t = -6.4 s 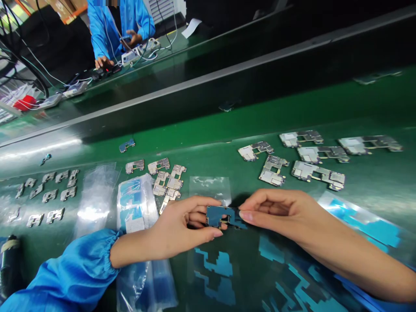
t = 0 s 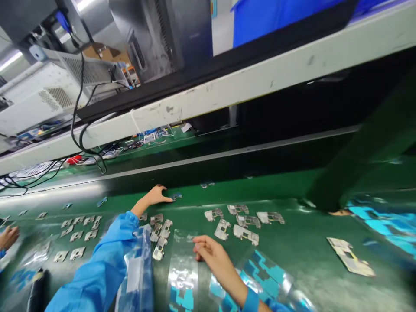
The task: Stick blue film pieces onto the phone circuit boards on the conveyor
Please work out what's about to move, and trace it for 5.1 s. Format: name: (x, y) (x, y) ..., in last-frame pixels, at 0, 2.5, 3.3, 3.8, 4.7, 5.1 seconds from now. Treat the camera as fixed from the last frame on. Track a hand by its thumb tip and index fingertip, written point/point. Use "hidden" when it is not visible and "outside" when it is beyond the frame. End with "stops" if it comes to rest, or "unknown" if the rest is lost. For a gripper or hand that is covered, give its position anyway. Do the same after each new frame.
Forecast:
circuit board with blue film: (176, 197) (189, 202) stops
silver phone circuit board: hidden (188, 247) (173, 235) (185, 237) (181, 239) (184, 246)
blue film piece: hidden hidden (177, 277) (177, 277) (181, 263) (186, 255)
left hand: (170, 193)/(169, 187) (183, 272)/(175, 236) (171, 243)/(174, 242) (190, 287)/(186, 239) (184, 266)/(183, 240) (188, 280)/(187, 248)
right hand: (193, 241)/(192, 242) (185, 257)/(192, 232) (192, 296)/(186, 261) (193, 276)/(187, 251) (190, 267)/(185, 248) (190, 273)/(178, 268)

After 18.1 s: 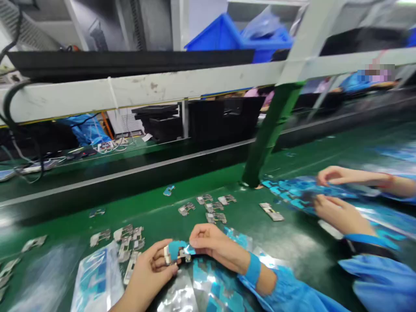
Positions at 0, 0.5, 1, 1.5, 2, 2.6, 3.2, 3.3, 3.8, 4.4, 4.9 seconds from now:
left hand: (183, 266)/(174, 241) (182, 274)/(179, 248) (182, 271)/(179, 245) (183, 271)/(179, 248) (183, 271)/(179, 248) (183, 271)/(179, 248) (182, 270)/(178, 247) (182, 270)/(179, 248) (182, 272)/(179, 248) (171, 250)/(180, 247) (174, 248)/(180, 246)
right hand: (188, 240)/(193, 241) (187, 248)/(193, 250) stops

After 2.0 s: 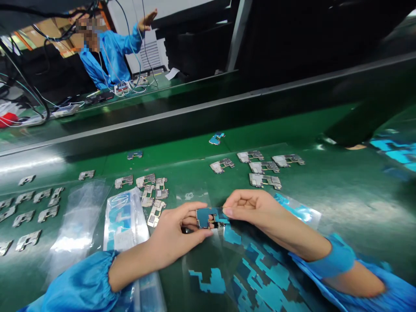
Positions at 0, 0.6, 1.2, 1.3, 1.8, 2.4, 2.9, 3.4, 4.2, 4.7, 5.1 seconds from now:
left hand: (212, 235)/(208, 209) (211, 234)/(207, 209) (210, 233)/(206, 208) (211, 233)/(207, 209) (211, 235)/(208, 209) (199, 212)/(210, 209) (204, 211)/(211, 209) stops

